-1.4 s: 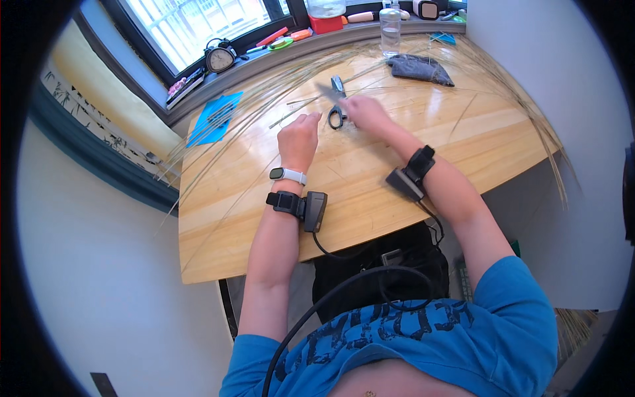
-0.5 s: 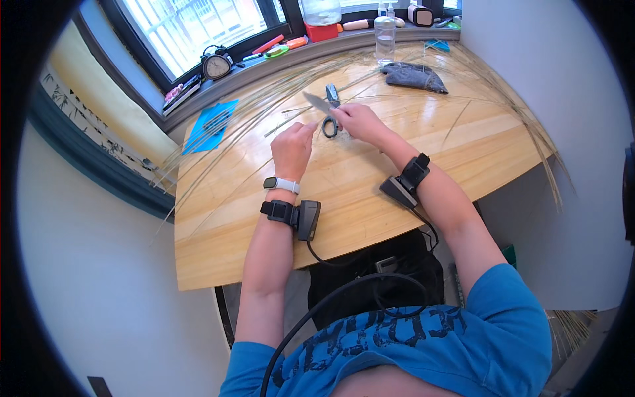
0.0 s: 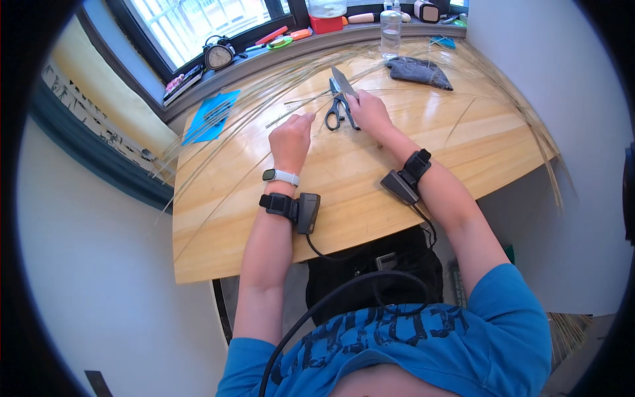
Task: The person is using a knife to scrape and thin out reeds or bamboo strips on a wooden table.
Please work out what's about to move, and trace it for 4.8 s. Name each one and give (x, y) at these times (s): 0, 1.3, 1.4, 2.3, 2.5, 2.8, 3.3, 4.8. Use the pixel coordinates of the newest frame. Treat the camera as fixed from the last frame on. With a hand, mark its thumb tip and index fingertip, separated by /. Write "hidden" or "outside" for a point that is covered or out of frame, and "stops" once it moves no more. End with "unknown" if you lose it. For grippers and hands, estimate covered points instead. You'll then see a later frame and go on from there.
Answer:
steel knife: (353, 97) (339, 103) (343, 102) (363, 94) (344, 107) (370, 93) (366, 89) (354, 92)
right hand: (350, 94)/(357, 106) (341, 98)/(350, 110) (339, 99)/(348, 110) (359, 91)/(363, 106) (338, 104)/(344, 119) (363, 90)/(367, 106) (352, 84)/(360, 93) (349, 92)/(358, 102)

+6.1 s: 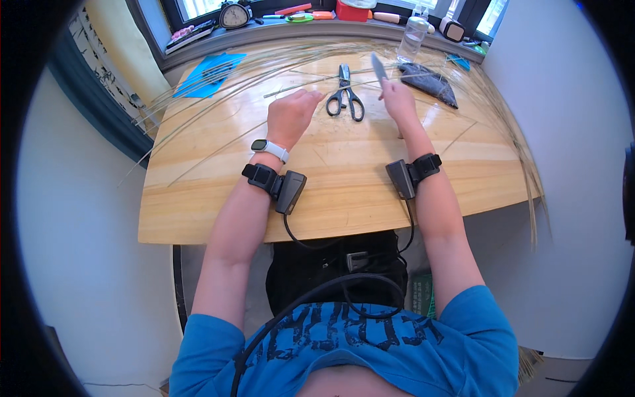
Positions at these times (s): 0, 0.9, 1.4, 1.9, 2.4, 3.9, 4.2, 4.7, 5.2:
steel knife: (385, 82) (413, 82) (345, 88) (368, 87) (348, 95) (402, 80) (354, 91) (348, 93) (346, 93)
right hand: (380, 78)/(378, 98) (404, 69)/(401, 80) (349, 90)/(351, 102) (363, 84)/(364, 99) (347, 91)/(352, 114) (398, 70)/(392, 79) (352, 85)/(358, 104) (348, 90)/(352, 105) (343, 89)/(349, 111)

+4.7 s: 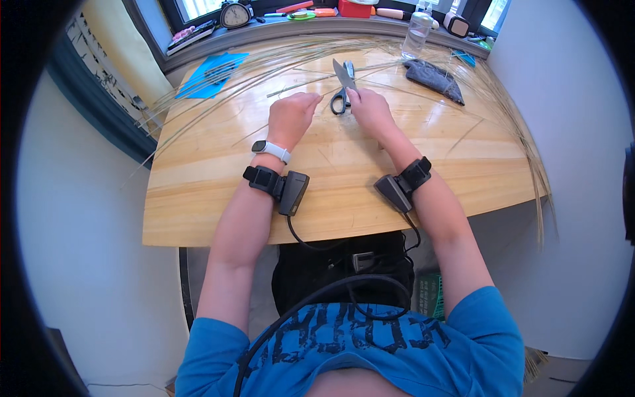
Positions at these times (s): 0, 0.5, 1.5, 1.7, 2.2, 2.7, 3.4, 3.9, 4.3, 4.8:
steel knife: (352, 90) (350, 91) (351, 93) (367, 87) (338, 93) (343, 95) (340, 92) (340, 95) (337, 96) (342, 91)
right hand: (352, 88)/(357, 102) (346, 87)/(353, 109) (346, 90)/(350, 110) (359, 86)/(359, 109) (339, 92)/(342, 110) (344, 88)/(343, 111) (342, 88)/(347, 109) (339, 94)/(342, 108) (338, 93)/(340, 112) (343, 90)/(344, 106)

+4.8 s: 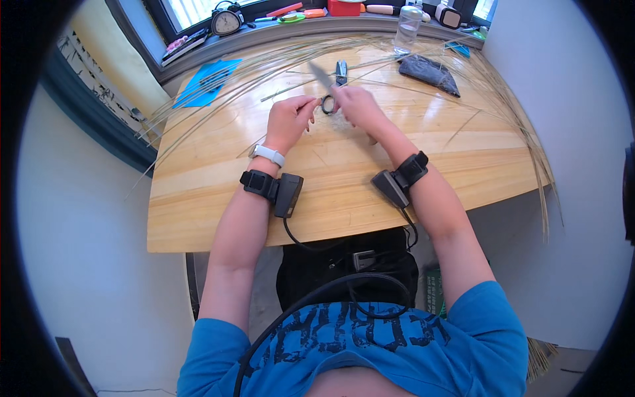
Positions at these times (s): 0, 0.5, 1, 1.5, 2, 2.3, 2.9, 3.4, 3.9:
steel knife: (334, 90) (389, 74) (345, 82) (325, 95) (402, 71) (374, 79) (329, 92) (325, 92) (334, 85)
right hand: (336, 90)/(337, 106) (388, 63)/(379, 71) (345, 82)/(349, 95) (326, 94)/(330, 103) (389, 61)/(389, 69) (361, 67)/(362, 75) (330, 92)/(338, 102) (327, 91)/(338, 101) (339, 87)/(347, 95)

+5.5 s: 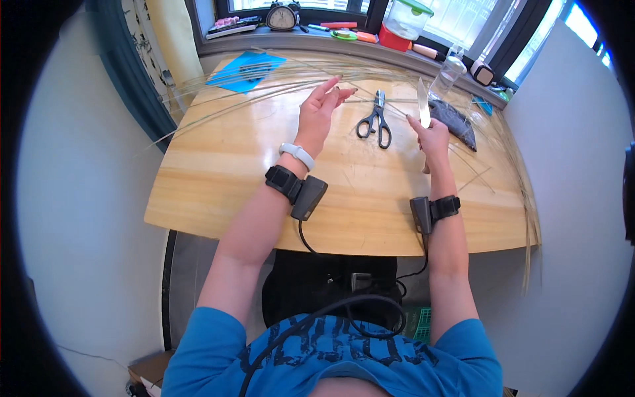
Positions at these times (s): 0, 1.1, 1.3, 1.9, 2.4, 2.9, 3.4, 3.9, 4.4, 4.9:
steel knife: (426, 125) (412, 125) (421, 128) (440, 144) (441, 147) (509, 167) (532, 229) (539, 220) (452, 146) (401, 129)
thin bamboo strip: (382, 103) (378, 114) (387, 117) (401, 129) (411, 138) (499, 149) (525, 215) (528, 212) hidden hidden
left hand: (338, 92)/(341, 77) (318, 91)/(328, 96) (307, 87)/(317, 91) (320, 89)/(331, 96) (313, 87)/(326, 92) (316, 88)/(333, 98) (314, 90)/(333, 101) (319, 88)/(332, 98) (300, 94)/(299, 88) (272, 97)/(265, 93)
right hand: (410, 116)/(417, 129) (393, 122)/(406, 129) (402, 129)/(415, 133) (422, 143)/(435, 151) (421, 145)/(431, 154) (499, 150)/(497, 159) (527, 221)/(529, 231) (530, 213)/(534, 221) (440, 141)/(447, 146) (391, 127)/(396, 137)

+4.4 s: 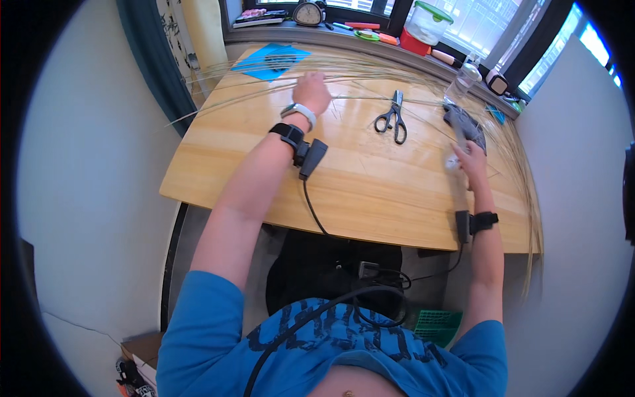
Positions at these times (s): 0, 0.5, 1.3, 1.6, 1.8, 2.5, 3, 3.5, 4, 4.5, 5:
steel knife: (464, 149) (418, 125) (423, 120) (430, 119) (428, 119) (434, 120) (437, 121) (439, 117) stops
long bamboo strip: (293, 85) (292, 86) (306, 75) (298, 72) (292, 75) (316, 81) (346, 81) (359, 83) (352, 69) (356, 58) (355, 85)
left hand: (323, 87)/(322, 81) (294, 88)/(288, 84) (302, 78)/(300, 76) (293, 76)/(291, 73) (288, 79)/(284, 76) (307, 85)/(307, 85) (338, 83)/(336, 84) (324, 77)/(322, 76) (310, 56)/(310, 51) (329, 38)/(316, 40) (357, 76)/(364, 87)
right hand: (453, 144)/(459, 149) (407, 125)/(412, 135) (411, 122)/(412, 130) (418, 121)/(417, 127) (417, 121)/(416, 128) (421, 121)/(429, 117) (426, 128)/(446, 113) (432, 120)/(442, 110) (433, 113)/(426, 118) (417, 107)/(407, 121) (405, 113)/(398, 123)

